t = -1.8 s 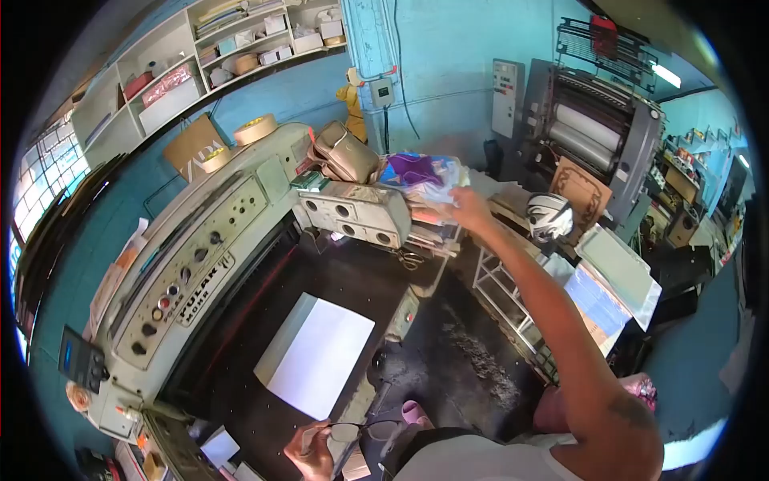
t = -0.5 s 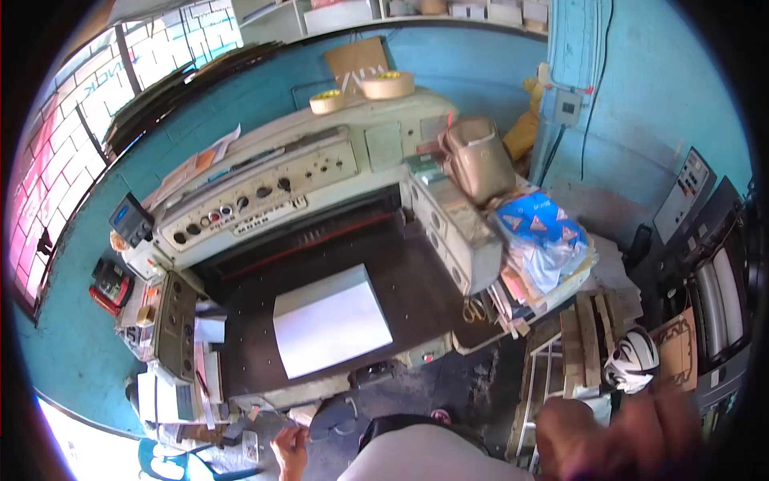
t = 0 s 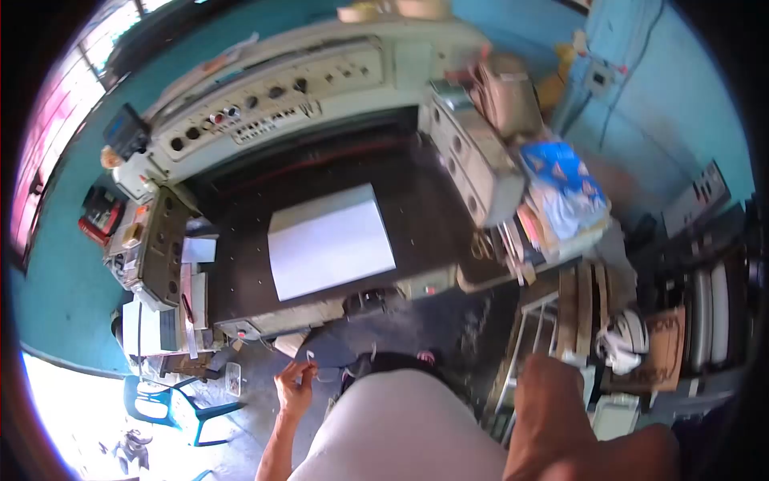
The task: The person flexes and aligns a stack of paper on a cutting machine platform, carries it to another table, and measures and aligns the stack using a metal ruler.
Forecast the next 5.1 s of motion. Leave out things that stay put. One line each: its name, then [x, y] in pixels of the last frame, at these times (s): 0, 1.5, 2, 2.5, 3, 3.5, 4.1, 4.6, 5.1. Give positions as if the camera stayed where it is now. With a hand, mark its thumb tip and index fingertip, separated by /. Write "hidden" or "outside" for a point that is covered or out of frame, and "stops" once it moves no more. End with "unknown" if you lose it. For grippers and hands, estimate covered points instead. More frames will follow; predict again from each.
purple cloth: hidden hidden outside [459, 462] [571, 171] [567, 178] stops
eyeglasses: [335, 370] [327, 363] [336, 356] [333, 354] [335, 319] [414, 281] hidden hidden hidden
left hand: [315, 371]/[319, 368] [309, 366]/[310, 359] [305, 363]/[307, 358] [314, 359]/[316, 354] [297, 326]/[299, 325] [330, 312]/[327, 304] unknown

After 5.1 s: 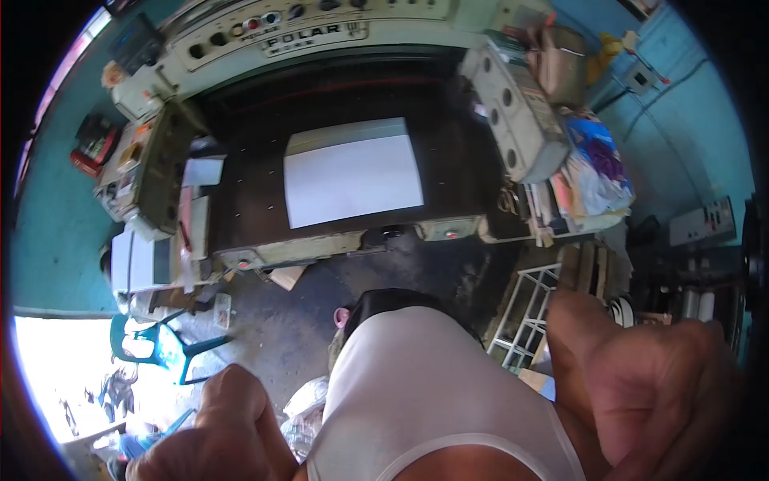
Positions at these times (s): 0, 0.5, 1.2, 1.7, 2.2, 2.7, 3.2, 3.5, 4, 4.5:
stack of white paper: [352, 172] [352, 172] [352, 172] [352, 172] [352, 172] [355, 169] [352, 167] [333, 149] [359, 176] [357, 179]
right hand: outside [713, 379]/[718, 388] unknown

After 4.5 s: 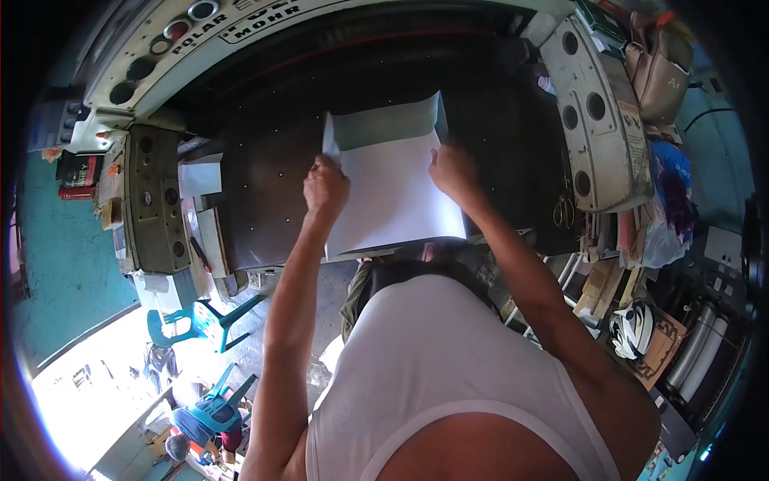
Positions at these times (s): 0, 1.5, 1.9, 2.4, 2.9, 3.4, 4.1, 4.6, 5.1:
stack of white paper: [388, 180] [374, 197] [375, 175] [386, 178] [385, 184] [378, 180] [373, 192] [351, 184] [347, 168]
left hand: [336, 168]/[323, 164] [302, 225]/[278, 194] [309, 194]/[305, 186] [322, 195]/[315, 185] [329, 178]/[317, 181] [297, 231]/[282, 204] [305, 223]/[292, 205] [275, 167]/[269, 153] [333, 232]/[344, 234]
right hand: [431, 153]/[449, 145] [453, 206]/[470, 168] [440, 191]/[454, 177] [445, 168]/[458, 153] [435, 155]/[448, 160] [454, 212]/[465, 177] [446, 201]/[460, 174] [426, 202]/[435, 181] [389, 199]/[396, 192]

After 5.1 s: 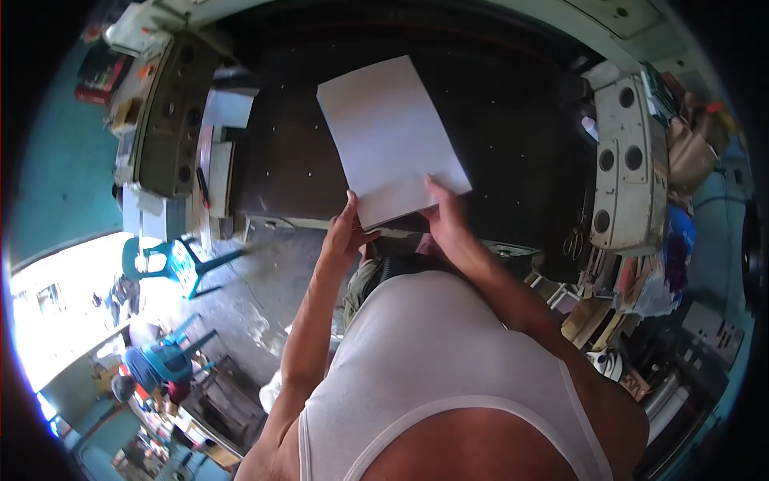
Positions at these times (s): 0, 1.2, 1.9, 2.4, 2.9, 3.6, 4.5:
stack of white paper: [390, 139] [389, 174] [410, 92] [405, 133] [406, 151] [418, 157] [374, 161]
left hand: [360, 197]/[365, 204] [359, 141]/[359, 139] [351, 165]/[341, 156] [357, 158]/[332, 143] [377, 187]/[356, 166] [451, 159]/[445, 123] [315, 132]/[322, 128]
right hand: [427, 181]/[432, 177] [413, 158]/[430, 136] [466, 157]/[472, 135] [456, 158]/[466, 123] [441, 174]/[447, 142] [445, 173]/[452, 134] [434, 145]/[436, 149]

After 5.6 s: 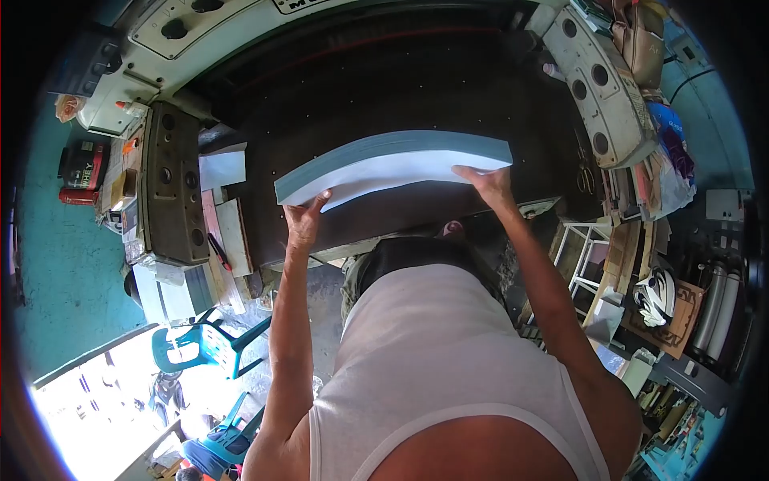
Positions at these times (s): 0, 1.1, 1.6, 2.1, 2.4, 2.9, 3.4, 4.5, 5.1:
stack of white paper: [392, 162] [389, 170] [387, 159] [391, 154] [396, 150] [386, 162] [387, 169] [404, 172] [393, 185]
left hand: [330, 191]/[315, 179] [351, 189]/[344, 165] [356, 186]/[343, 156] [355, 183]/[348, 155] [354, 183]/[348, 154] [350, 190]/[345, 163] [354, 191]/[344, 163] [319, 198]/[313, 201] [309, 207]/[305, 209]
right hand: [453, 168]/[462, 151] [444, 148]/[447, 145] [321, 204]/[332, 164] [369, 177]/[396, 139] [416, 162]/[445, 126] [444, 150]/[469, 131] [428, 119]/[449, 96] [466, 169]/[474, 154] [475, 215]/[479, 213]

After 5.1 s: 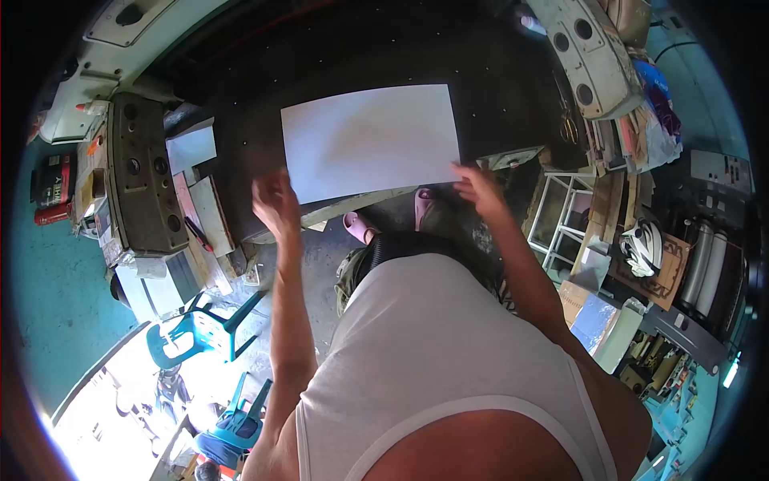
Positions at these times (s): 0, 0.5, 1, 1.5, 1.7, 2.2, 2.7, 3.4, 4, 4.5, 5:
stack of white paper: [371, 141] [373, 131] [379, 121] [363, 96] [358, 71] [365, 75] [360, 80] [372, 12] [363, 21] [369, 22] [373, 21]
left hand: [285, 172]/[281, 175] [344, 193]/[383, 183] [291, 154]/[309, 156] [300, 99]/[298, 92] [291, 106]/[284, 98] [298, 115]/[282, 107] [302, 115]/[290, 104] [320, 23]/[293, 18] [323, 39]/[308, 34] [328, 39]/[272, 15] [409, 17]/outside
right hand: [458, 166]/[462, 163] [446, 153]/[445, 149] [444, 109]/[447, 106] [413, 59]/[412, 57] [431, 55]/[430, 41] [434, 76]/[441, 53] [329, 97]/[314, 66] [427, 14]/outside [401, 37]/[404, 15] [401, 46]/[405, 24] [402, 46]/[412, 24]

